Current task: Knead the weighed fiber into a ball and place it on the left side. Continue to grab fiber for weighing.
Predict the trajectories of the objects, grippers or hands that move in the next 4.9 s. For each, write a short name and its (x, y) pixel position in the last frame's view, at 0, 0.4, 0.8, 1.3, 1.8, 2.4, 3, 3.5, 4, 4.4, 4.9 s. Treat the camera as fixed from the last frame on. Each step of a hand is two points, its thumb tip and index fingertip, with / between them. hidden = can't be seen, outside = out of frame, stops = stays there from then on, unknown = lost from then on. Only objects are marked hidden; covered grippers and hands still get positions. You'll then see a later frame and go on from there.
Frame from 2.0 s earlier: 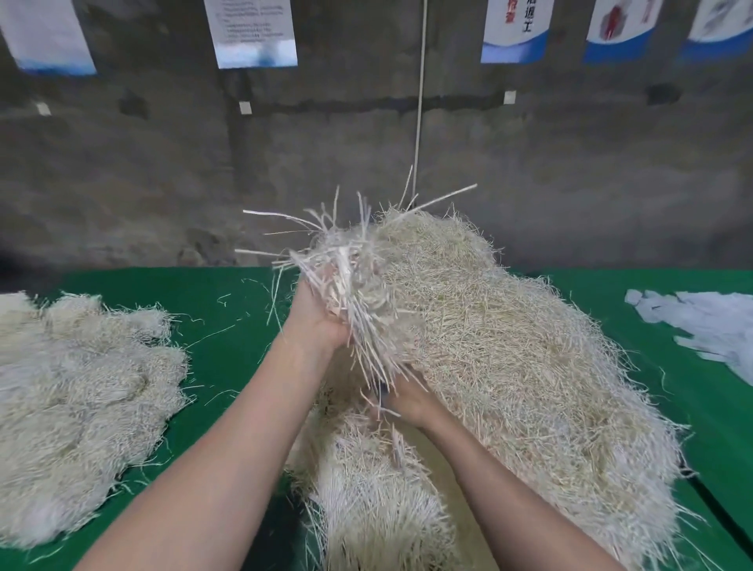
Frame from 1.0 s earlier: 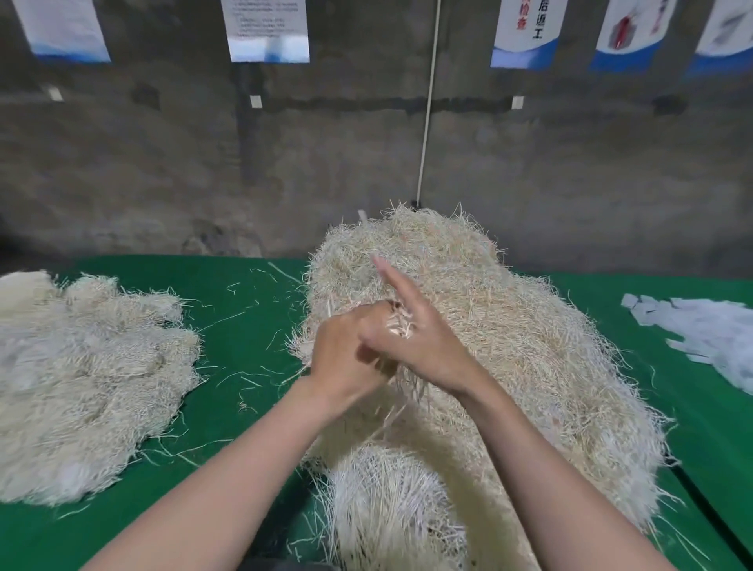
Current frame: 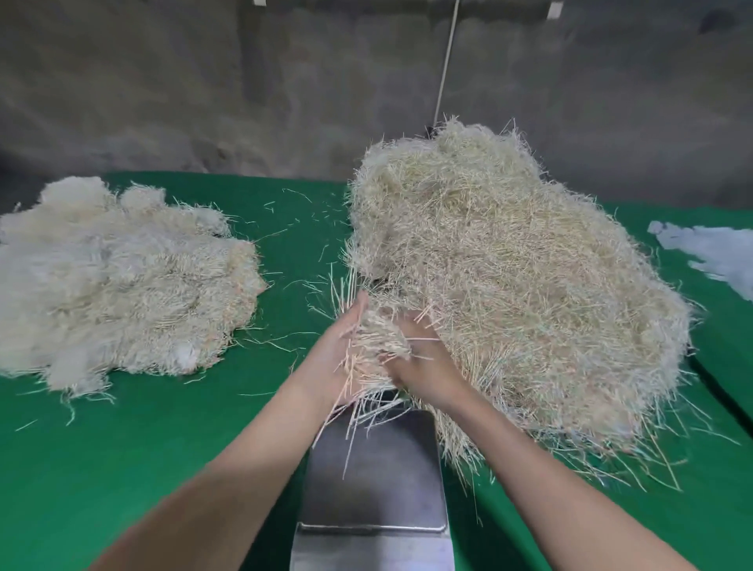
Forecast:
ball of pale fiber: (376, 351) (374, 413) (384, 428) (371, 452) (366, 458) (370, 455) (370, 455) (361, 452) (370, 370) (391, 334) (426, 316)
left hand: (361, 294)/(387, 313) (364, 358)/(349, 373) (371, 381)/(381, 383) (336, 407)/(344, 388) (339, 411)/(351, 391) (320, 355)/(334, 341) (327, 356)/(340, 346) (344, 416)/(347, 401) (348, 314)/(385, 336) (407, 313)/(416, 307) (414, 311)/(429, 317)
right hand: (379, 355)/(375, 322) (349, 415)/(389, 368) (392, 420)/(400, 412) (397, 437)/(411, 415) (395, 430)/(410, 393) (434, 366)/(432, 324) (436, 369)/(425, 347) (358, 493)/(353, 392) (384, 386)/(354, 332) (383, 328)/(376, 312) (429, 285)/(426, 315)

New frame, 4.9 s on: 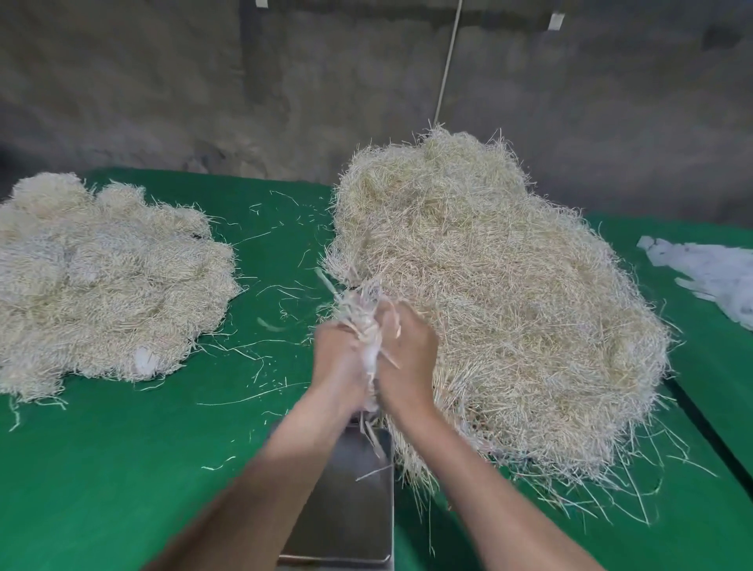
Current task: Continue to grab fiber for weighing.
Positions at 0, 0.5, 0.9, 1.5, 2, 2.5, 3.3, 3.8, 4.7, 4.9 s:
ball of pale fiber: (366, 336) (381, 347) (386, 340) (350, 328) (384, 356) (361, 329) (392, 345) (386, 319) (384, 358) (407, 322)
left hand: (366, 327)/(381, 334) (375, 333)/(383, 344) (381, 302)/(379, 306) (360, 325)/(372, 326) (373, 293)/(370, 309) (349, 300)/(364, 312) (368, 286)/(374, 311) (360, 280)/(359, 310) (376, 268)/(370, 290) (386, 294)/(391, 314)
right hand: (375, 302)/(367, 334) (390, 299)/(386, 315) (409, 292)/(396, 294) (369, 313)/(363, 349) (417, 288)/(422, 273) (367, 318)/(361, 342) (426, 286)/(429, 275) (398, 300)/(397, 302) (385, 297)/(379, 297) (438, 278)/(435, 280)

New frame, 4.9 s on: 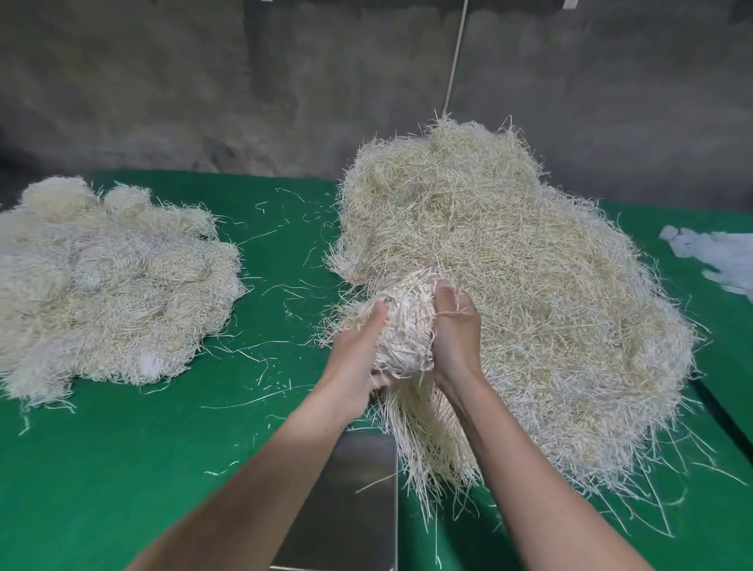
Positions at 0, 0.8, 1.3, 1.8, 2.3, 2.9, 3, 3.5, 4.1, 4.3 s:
ball of pale fiber: (407, 327) (389, 353) (390, 355) (388, 380) (391, 363) (355, 378) (341, 362) (343, 370) (323, 353) (307, 351)
left hand: (384, 298)/(392, 317) (364, 310)/(361, 319) (354, 294)/(369, 315) (389, 321)/(382, 359) (355, 304)/(374, 322) (339, 309)/(344, 331) (320, 314)/(331, 345) (321, 312)/(338, 353) (297, 347)/(316, 344) (294, 352)/(277, 335)
right hand: (441, 279)/(438, 280) (405, 366)/(410, 333) (436, 305)/(443, 315) (388, 325)/(409, 293) (422, 305)/(433, 309) (364, 334)/(367, 331) (354, 347)/(354, 346) (360, 342)/(347, 364) (324, 356)/(353, 322) (315, 360)/(352, 325)

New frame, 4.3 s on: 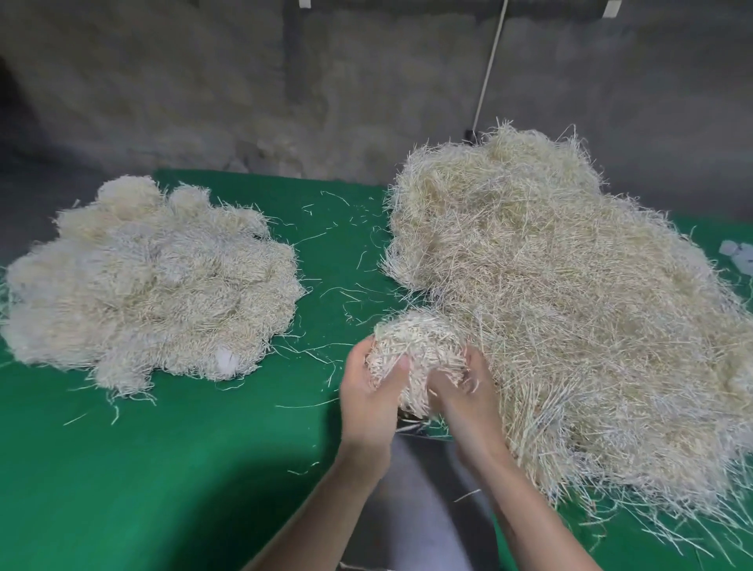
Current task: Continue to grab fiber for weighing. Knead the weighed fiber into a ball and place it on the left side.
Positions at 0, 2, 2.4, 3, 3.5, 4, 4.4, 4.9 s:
ball of pale fiber: hidden hidden hidden (641, 286) (626, 279) (546, 278) (607, 257) (567, 254)
right hand: (428, 369)/(457, 335) (432, 357)/(429, 341) (635, 374)/(653, 321) (647, 293)/(655, 242) (667, 246)/(678, 245) (622, 356)/(613, 323) (608, 284)/(594, 244) (581, 352)/(568, 319)

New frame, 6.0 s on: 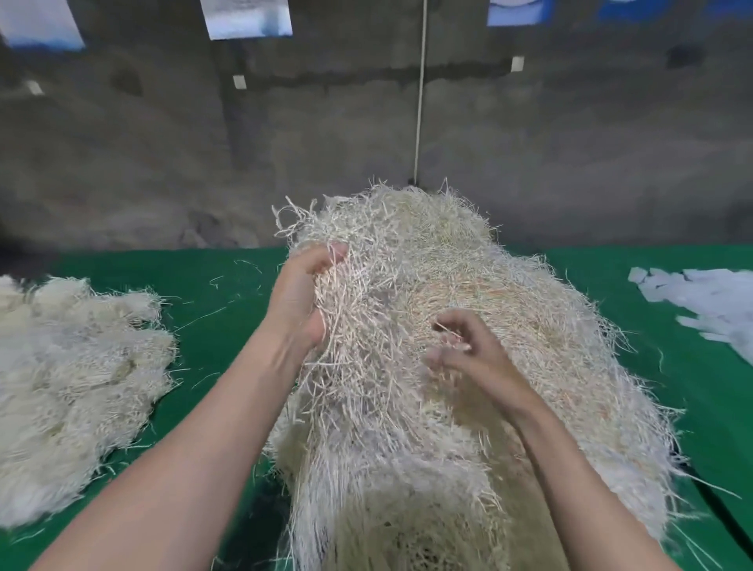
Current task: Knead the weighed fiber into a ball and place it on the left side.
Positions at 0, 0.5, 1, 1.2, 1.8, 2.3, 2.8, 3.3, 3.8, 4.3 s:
ball of pale fiber: (353, 294) (386, 347) (364, 315) (363, 315) (343, 304) (337, 265) (344, 276) (332, 265) (323, 252) (399, 393)
left hand: (359, 251)/(349, 236) (385, 376)/(376, 316) (310, 338)/(337, 291) (319, 341)/(335, 296) (307, 321)/(316, 291) (314, 303)/(323, 295) (336, 312)/(327, 309) (320, 292)/(318, 268) (322, 271)/(313, 258) (375, 410)/(375, 394)
right hand: (419, 352)/(425, 317) (440, 359)/(450, 312) (418, 413)/(410, 383) (426, 425)/(434, 395) (421, 406)/(421, 384) (392, 412)/(391, 385) (394, 340)/(390, 342) (415, 407)/(411, 395) (359, 322)/(387, 269) (427, 362)/(418, 357)

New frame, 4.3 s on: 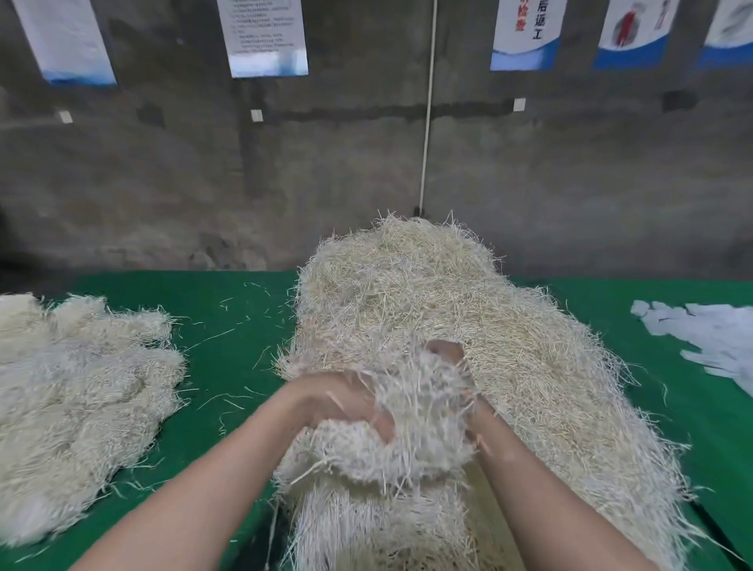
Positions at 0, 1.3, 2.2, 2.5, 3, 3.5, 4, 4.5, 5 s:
ball of pale fiber: (406, 418) (326, 273) (205, 441) (115, 558) outside outside outside outside outside
left hand: (384, 433)/(383, 418) (316, 292)/(315, 267) (200, 434)/(210, 432) (125, 543)/(166, 427) outside/(149, 562) outside outside outside outside
right hand: (433, 387)/(424, 383) (422, 392)/(415, 363) (239, 366)/(231, 369) (79, 545)/(227, 428) outside/(272, 557) outside outside outside outside

